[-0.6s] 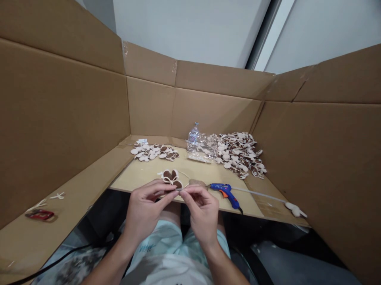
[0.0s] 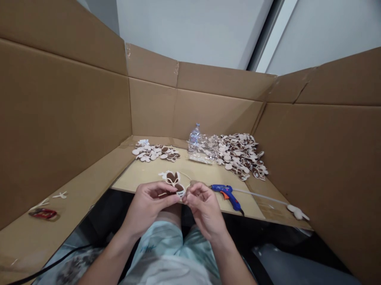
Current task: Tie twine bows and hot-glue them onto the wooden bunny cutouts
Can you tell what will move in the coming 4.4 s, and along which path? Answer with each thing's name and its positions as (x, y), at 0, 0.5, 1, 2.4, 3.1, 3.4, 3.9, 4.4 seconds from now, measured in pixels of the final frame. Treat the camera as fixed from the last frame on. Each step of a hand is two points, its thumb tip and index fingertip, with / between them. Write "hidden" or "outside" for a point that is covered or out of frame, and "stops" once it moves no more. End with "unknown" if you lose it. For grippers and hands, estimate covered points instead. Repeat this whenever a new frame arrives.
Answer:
blue hot glue gun: (226, 192) (226, 192) (226, 192) (232, 178) (238, 184) (238, 185) (232, 190) (229, 191)
brown wooden bunny with bow: (174, 184) (186, 199) (198, 207) hidden hidden hidden hidden hidden
brown wooden bunny with bow: hidden hidden hidden (181, 177) (188, 184) stops
small white label: (181, 193) (191, 205) (199, 215) hidden hidden hidden hidden hidden
left hand: (179, 198)/(177, 193) (191, 212)/(184, 209) (190, 202)/(191, 192) (182, 181)/(174, 179) (187, 198)/(189, 204) (186, 195)/(193, 198) (189, 195)/(189, 191) (190, 194)/(192, 191)
right hand: (187, 195)/(192, 192) (194, 207)/(188, 193) (203, 211)/(202, 212) (232, 191)/(233, 178) (232, 198)/(236, 188) (233, 198)/(237, 186) (227, 203)/(231, 190) (225, 205)/(229, 191)

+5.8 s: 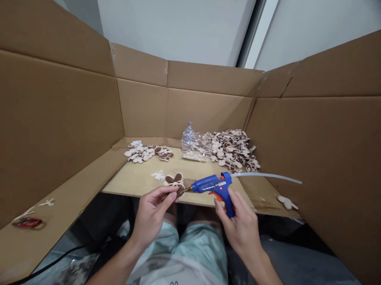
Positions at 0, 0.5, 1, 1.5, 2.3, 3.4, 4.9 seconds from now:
brown wooden bunny with bow: (176, 184) (167, 178) (151, 170) (148, 171) (148, 172) (158, 180) (163, 189)
small white label: hidden hidden hidden hidden (167, 172) (170, 190) (169, 196)
left hand: (176, 194)/(178, 189) (166, 183)/(167, 177) (149, 173)/(151, 169) (143, 172)/(146, 170) (146, 173)/(148, 170) (156, 183)/(153, 175) (159, 191)/(158, 178)
right hand: (218, 201)/(221, 187) (220, 188)/(223, 182) (204, 191)/(205, 187) (162, 181)/(164, 179) (165, 170)/(166, 171) (173, 190)/(174, 191) (174, 190)/(179, 185)

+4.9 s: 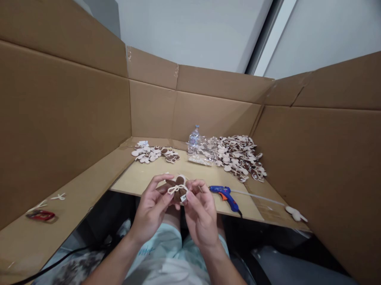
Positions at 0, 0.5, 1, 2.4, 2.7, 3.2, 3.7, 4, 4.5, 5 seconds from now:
blue hot glue gun: (224, 193) (224, 193) (224, 193) (222, 190) (221, 190) (224, 178) (226, 183) (221, 188) stops
brown wooden bunny with bow: hidden hidden hidden hidden hidden (158, 160) (184, 179) (187, 184) stops
left hand: (174, 192)/(173, 179) (176, 193)/(181, 190) (183, 199)/(183, 197) (161, 156)/(160, 152) (158, 156)/(157, 152) (163, 161)/(164, 158) (184, 187)/(185, 183) (189, 196)/(190, 188) stops
right hand: (189, 192)/(193, 188) (197, 191)/(199, 189) (194, 196)/(197, 193) (229, 195)/(232, 190) (233, 200)/(227, 197) (229, 188)/(228, 182) (223, 197)/(228, 184) (221, 202)/(224, 188) (224, 203)/(226, 189) (226, 203)/(230, 188)

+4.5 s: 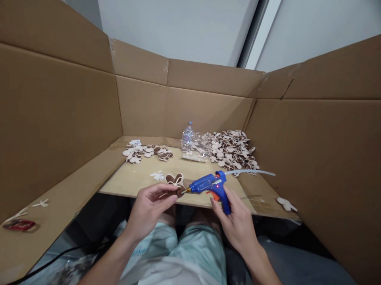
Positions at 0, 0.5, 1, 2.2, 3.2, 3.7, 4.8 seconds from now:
brown wooden bunny with bow: (176, 184) (176, 184) (176, 183) (149, 171) (168, 183) (172, 187) (177, 194)
small white label: hidden hidden hidden hidden (184, 199) (179, 201) (180, 206)
left hand: (177, 196)/(178, 189) (176, 197)/(177, 190) (176, 196)/(176, 189) (154, 178)/(154, 172) (169, 198)/(172, 190) (174, 203)/(177, 195) (176, 203)/(175, 203)
right hand: (214, 200)/(217, 185) (216, 200)/(220, 185) (219, 196)/(222, 181) (161, 203)/(161, 200) (185, 207)/(185, 203) (186, 206)/(181, 204) (188, 199)/(192, 193)

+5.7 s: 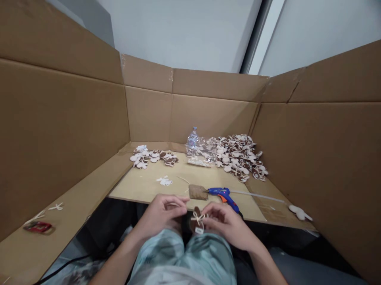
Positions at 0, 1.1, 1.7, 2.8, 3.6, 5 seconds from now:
left hand: (188, 212)/(187, 210) (172, 170)/(168, 172) (130, 215)/(123, 222) (121, 221)/(115, 230) (118, 224)/(112, 233) (117, 227)/(113, 234)
right hand: (203, 221)/(201, 220) (229, 203)/(230, 205) stops

